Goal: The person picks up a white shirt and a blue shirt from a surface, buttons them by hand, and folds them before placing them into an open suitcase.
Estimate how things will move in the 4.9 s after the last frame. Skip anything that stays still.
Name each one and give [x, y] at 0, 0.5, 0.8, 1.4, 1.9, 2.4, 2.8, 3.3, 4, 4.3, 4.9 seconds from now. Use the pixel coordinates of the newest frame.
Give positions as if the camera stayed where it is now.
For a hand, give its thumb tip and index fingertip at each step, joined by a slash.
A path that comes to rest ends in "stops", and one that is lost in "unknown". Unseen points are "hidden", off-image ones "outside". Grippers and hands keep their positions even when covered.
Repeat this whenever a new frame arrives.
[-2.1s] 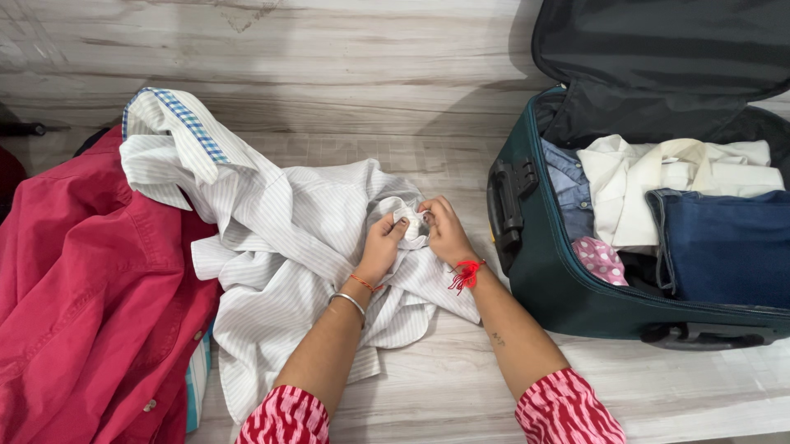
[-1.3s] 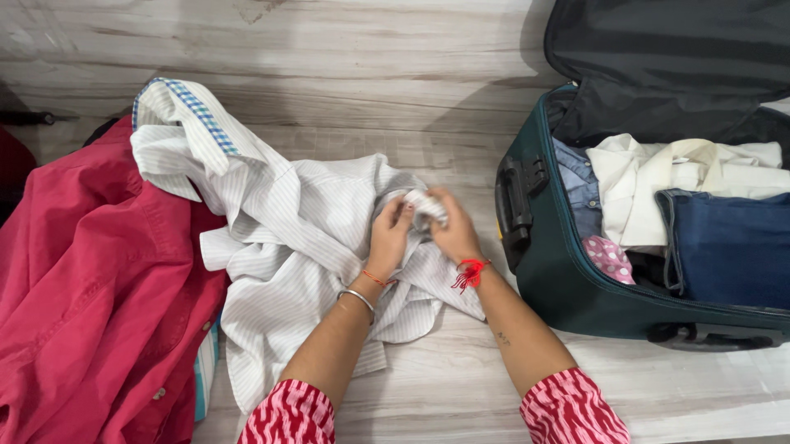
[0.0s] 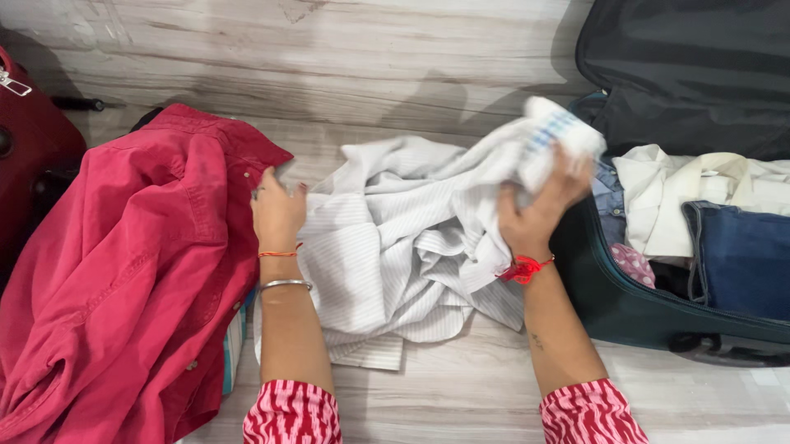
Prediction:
white striped shirt: [413, 234] [413, 249] [416, 242] [440, 243] [422, 207] [427, 235] [428, 239] [433, 241] stops
left hand: [308, 184]/[275, 164] [443, 246]/[432, 212] [466, 310]/[479, 278] [358, 241]/[354, 243] [311, 152]/[341, 127] [410, 220]/[392, 194] [446, 235]/[411, 202] [424, 240]/[417, 216] [429, 237]/[437, 215] [436, 253]/[453, 227] [428, 242]/[436, 232]
right hand: [509, 185]/[557, 148] [462, 194]/[458, 182] [474, 237]/[470, 214] [411, 268]/[407, 248] [426, 241]/[438, 211] [445, 224]/[476, 181] [439, 223]/[441, 213] [455, 223]/[473, 208] [443, 242]/[447, 232] [449, 242]/[449, 230] [445, 237]/[460, 223]

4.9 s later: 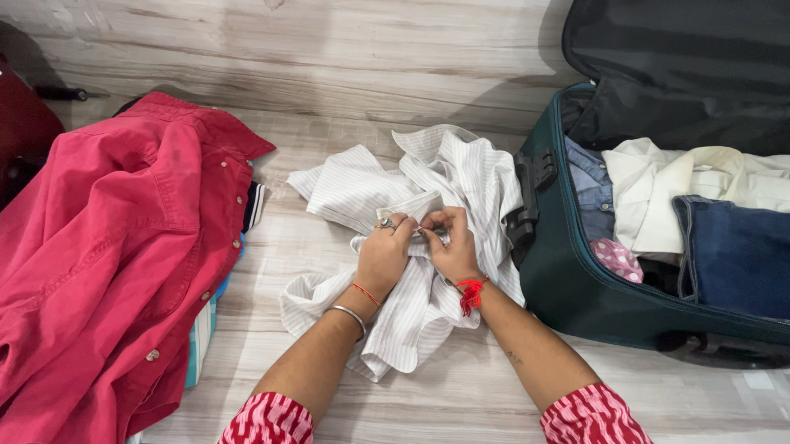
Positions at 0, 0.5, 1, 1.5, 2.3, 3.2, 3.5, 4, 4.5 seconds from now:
right hand: [425, 230]/[440, 215] [422, 236]/[424, 225] [431, 235]/[421, 213] [422, 233]/[417, 219] [421, 233]/[416, 223] [421, 233]/[413, 222] [421, 228]/[416, 216] [417, 241]/[413, 227] [416, 242]/[427, 237]

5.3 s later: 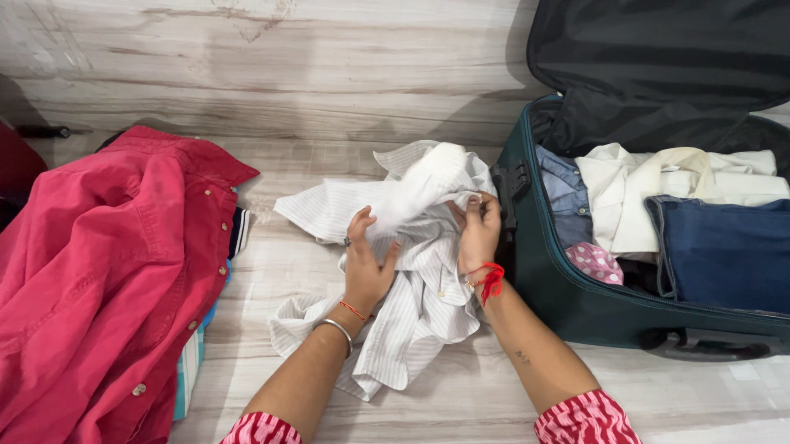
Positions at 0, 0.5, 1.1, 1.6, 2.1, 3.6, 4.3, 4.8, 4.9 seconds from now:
white striped shirt: [395, 257] [392, 254] [375, 257] [377, 309] [383, 307] [380, 311] [379, 261] [337, 57] [321, 121]
left hand: [390, 238]/[372, 218] [363, 227]/[359, 220] [356, 216]/[331, 201] [375, 229]/[346, 201] [383, 230]/[354, 218] [346, 280]/[346, 214] [306, 138]/[337, 181] outside [39, 26]/[25, 36]
right hand: [473, 197]/[469, 195] [411, 246]/[419, 206] [425, 230]/[427, 221] [404, 309]/[393, 288] [456, 229]/[455, 209] [457, 161]/[458, 140] [471, 123]/[417, 157] outside [572, 60]/[590, 41]

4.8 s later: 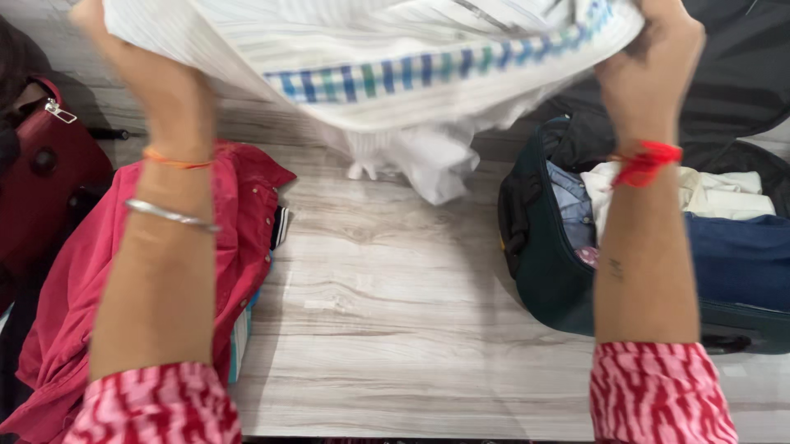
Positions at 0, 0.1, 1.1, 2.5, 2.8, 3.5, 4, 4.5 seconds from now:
white striped shirt: [389, 80] [369, 131] [395, 237] [527, 256] [447, 288] [111, 251] [133, 303] [186, 249]
left hand: [156, 0]/outside [148, 44]/[133, 50] [312, 169]/[323, 158] [426, 286]/[441, 270] [306, 367]/[339, 327] unknown
right hand: [605, 27]/outside [584, 91]/[600, 76] [515, 153]/[523, 145] [743, 169]/[710, 141] [590, 172]/[579, 149] [284, 131]/[248, 130] [317, 251]/[313, 225] [387, 217]/[393, 193]

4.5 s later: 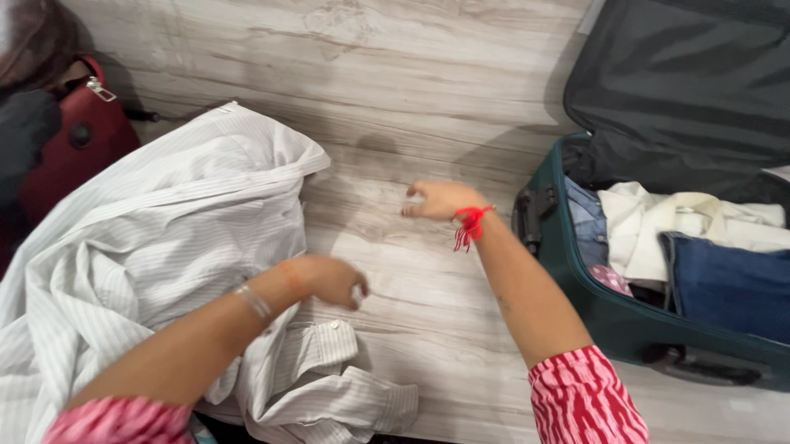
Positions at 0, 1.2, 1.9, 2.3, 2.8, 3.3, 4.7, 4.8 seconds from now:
light blue button-up shirt: [588, 222] [587, 222] [587, 202] [662, 110] [408, 252] [399, 251] [417, 251] [418, 249]
left hand: [353, 310]/[363, 295] [456, 248]/[434, 221] [456, 248]/[435, 220] [449, 244]/[440, 230] [347, 220]/[346, 208] [368, 244]/[371, 221] [356, 224]/[352, 219] [358, 224]/[347, 217]
right hand: [403, 216]/[410, 195] [583, 235]/[585, 212] [591, 213]/[591, 198] [678, 164]/[688, 150] [389, 278]/[384, 261] [407, 227]/[406, 225] [462, 261]/[471, 252] [467, 260]/[477, 247]

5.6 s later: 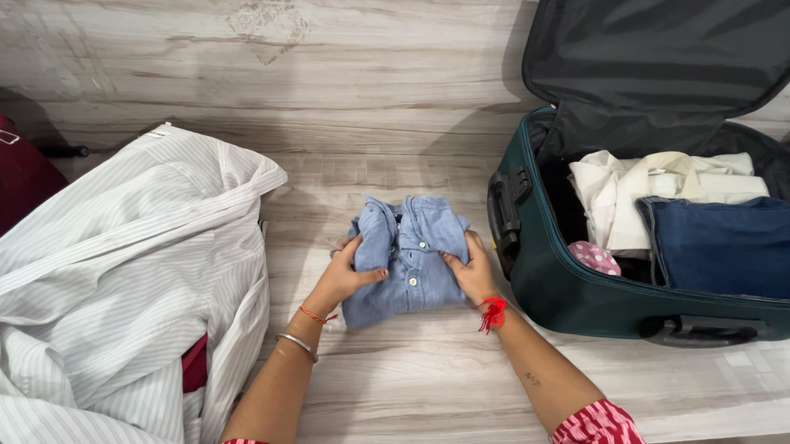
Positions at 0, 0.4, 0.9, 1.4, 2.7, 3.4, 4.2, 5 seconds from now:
light blue button-up shirt: [405, 261] [401, 265] [413, 273] [409, 249] [478, 296] [453, 345] [392, 297] [391, 311]
left hand: [386, 274]/[361, 234] [400, 289]/[346, 228] [405, 294]/[388, 236] [383, 267]/[365, 235] [355, 291]/[378, 226] [164, 355]/[173, 311] [383, 256]/[368, 230] [379, 247]/[381, 241]
right hand: [443, 253]/[452, 233] [432, 268]/[435, 247] [461, 278]/[449, 249] [451, 266]/[454, 215] [667, 274]/[607, 206] [699, 246]/[685, 233] [411, 260]/[419, 230] [394, 255]/[386, 233]

